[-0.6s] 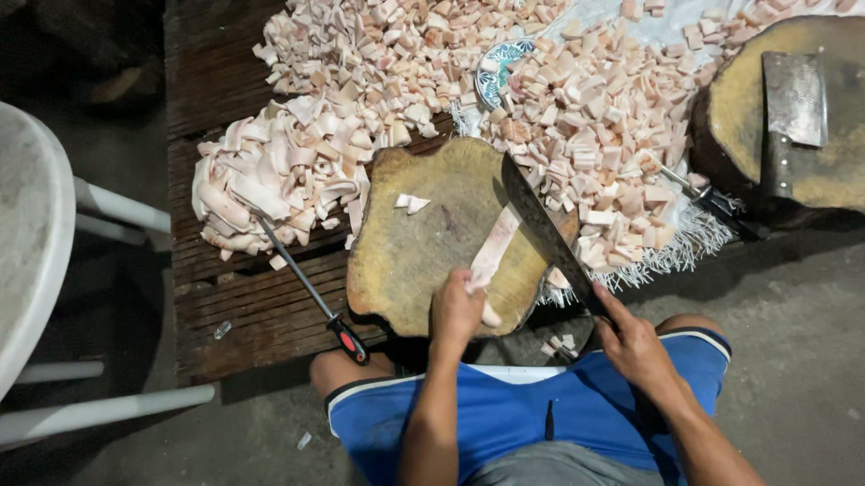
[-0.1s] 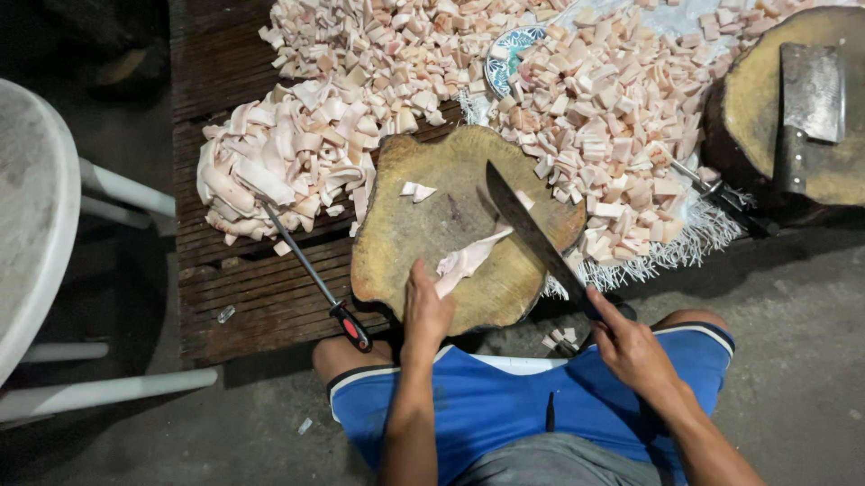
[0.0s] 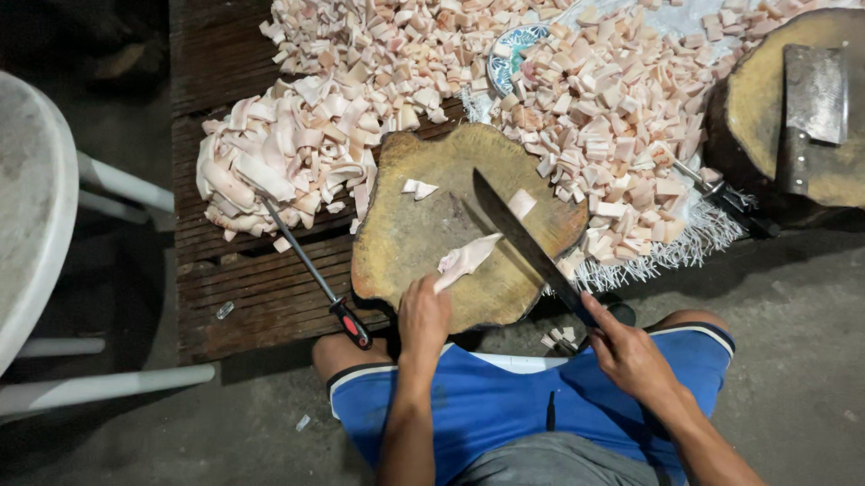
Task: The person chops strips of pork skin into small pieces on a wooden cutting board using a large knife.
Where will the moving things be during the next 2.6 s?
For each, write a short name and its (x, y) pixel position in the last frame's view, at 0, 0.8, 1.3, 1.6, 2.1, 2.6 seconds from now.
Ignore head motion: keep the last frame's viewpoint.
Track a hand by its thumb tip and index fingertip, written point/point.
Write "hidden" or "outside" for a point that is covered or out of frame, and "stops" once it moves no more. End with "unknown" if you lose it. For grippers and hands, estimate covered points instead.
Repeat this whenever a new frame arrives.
large dark knife: (535, 254) (517, 276) (514, 270) (524, 258) (545, 265) (550, 224)
strip of pork skin: (464, 261) (431, 287) (438, 277) (486, 278) (486, 287) (484, 288)
left hand: (445, 293)/(434, 273) (422, 292)/(423, 288) (432, 293)/(432, 267) (483, 296)/(472, 276) (462, 288)/(463, 285) (462, 291)/(462, 293)
right hand: (593, 338)/(587, 290) (580, 356)/(570, 306) (582, 348)/(562, 296) (583, 333)/(570, 285) (603, 352)/(588, 307) (624, 353)/(629, 312)

